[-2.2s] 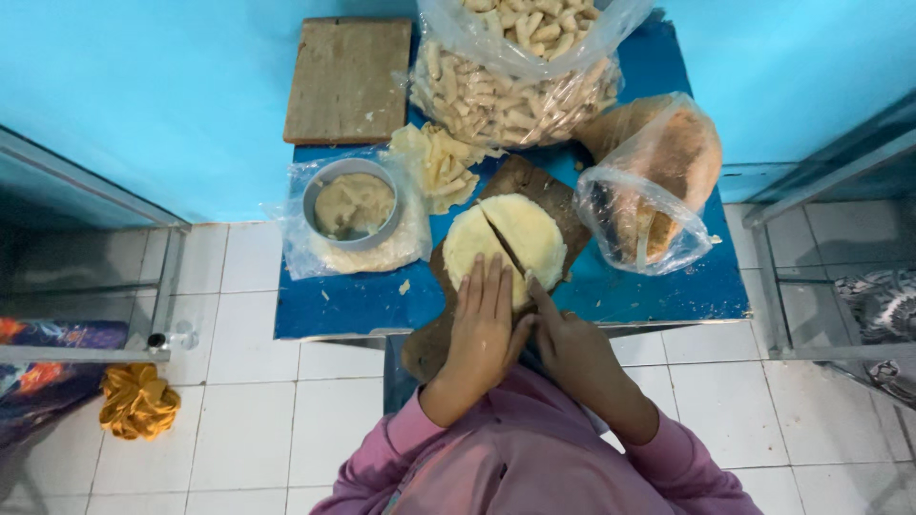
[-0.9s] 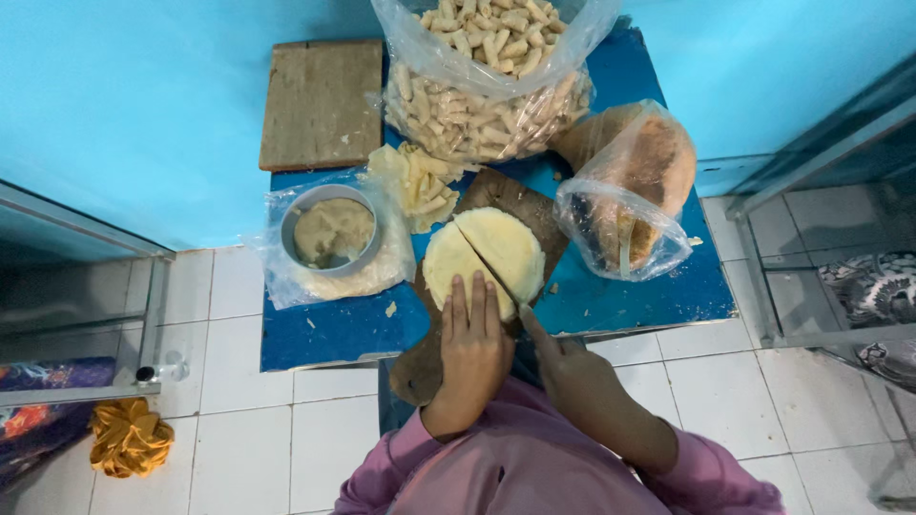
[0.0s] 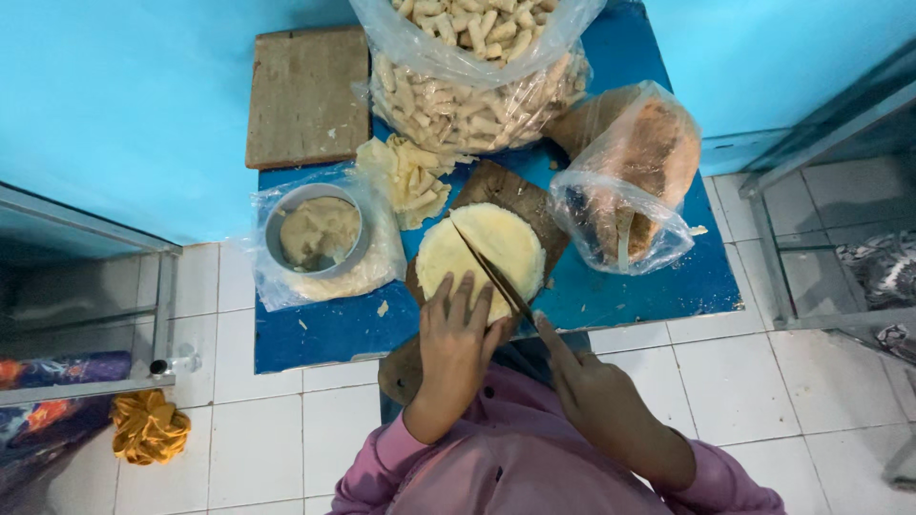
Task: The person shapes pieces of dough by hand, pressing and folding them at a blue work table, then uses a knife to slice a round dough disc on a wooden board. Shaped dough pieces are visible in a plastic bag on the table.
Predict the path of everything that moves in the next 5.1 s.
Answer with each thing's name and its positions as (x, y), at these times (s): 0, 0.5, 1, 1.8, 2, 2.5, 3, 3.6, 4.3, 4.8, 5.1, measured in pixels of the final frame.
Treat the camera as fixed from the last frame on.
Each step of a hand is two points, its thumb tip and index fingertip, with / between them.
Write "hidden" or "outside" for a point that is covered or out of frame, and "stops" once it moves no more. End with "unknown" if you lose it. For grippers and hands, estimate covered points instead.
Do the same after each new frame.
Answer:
kitchen knife: (504, 285) (495, 281) (480, 263) (477, 247) (466, 237) (478, 257) (496, 281) (520, 205) (461, 186) (447, 187) (455, 190)
left hand: (499, 324)/(487, 286) (475, 340)/(463, 290) (467, 291)/(448, 243) (472, 285)/(455, 239) (469, 284)/(453, 240) (463, 284)/(447, 239) (456, 283)/(440, 239) (459, 249)/(431, 209) (462, 247)/(437, 217) (463, 242)/(440, 212) (457, 236)/(445, 211)
right hand: (552, 370)/(546, 314) (533, 358)/(528, 304) (515, 331)/(506, 278) (514, 316)/(499, 261) (504, 305)/(490, 251) (513, 325)/(498, 269) (551, 366)/(528, 305) (540, 253)/(551, 190) (476, 229)/(449, 182) (468, 240)/(431, 167) (472, 243)/(428, 168)

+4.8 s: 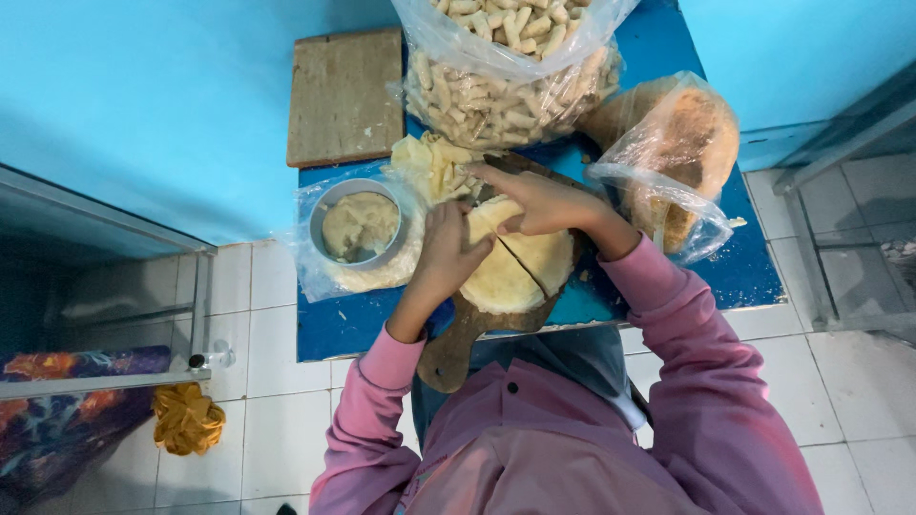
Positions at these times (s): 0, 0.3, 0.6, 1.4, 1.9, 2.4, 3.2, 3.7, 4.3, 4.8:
kitchen knife: (478, 183) (486, 186) (483, 189) (540, 192) (558, 192) (512, 243) (495, 237) (503, 246) stops
left hand: (492, 238)/(469, 208) (487, 232)/(474, 208) (484, 236)/(477, 229) (479, 228)/(467, 217) (472, 227)/(463, 215) (472, 227)/(457, 215) (474, 227)/(461, 218) (475, 225)/(461, 214) (469, 227)/(457, 220) (469, 233)/(459, 220)
right hand: (499, 235)/(462, 164) (503, 238)/(460, 165) (495, 237)/(459, 168) (587, 242)/(571, 179) (598, 255)/(598, 200) (559, 309)/(552, 262) (526, 292)/(516, 253) (535, 303)/(521, 258) (528, 305)/(515, 259) (539, 309)/(530, 267)

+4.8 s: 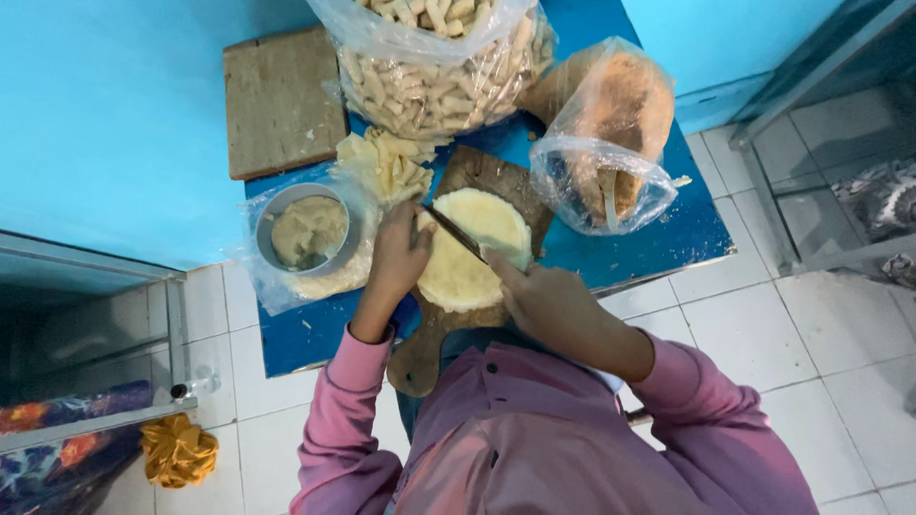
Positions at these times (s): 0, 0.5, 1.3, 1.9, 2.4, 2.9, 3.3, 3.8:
left hand: (432, 227)/(420, 215) (429, 229)/(416, 220) (432, 232)/(418, 220) (423, 234)/(412, 221) (421, 237)/(408, 223) (428, 239)/(411, 225) (426, 244)/(412, 225) (415, 259)/(405, 243)
right hand: (509, 294)/(495, 253) (504, 303)/(493, 256) (502, 306)/(482, 257) (511, 319)/(489, 266) (517, 318)/(503, 268) (512, 315)/(487, 263) (517, 322)/(489, 272) (504, 305)/(491, 258)

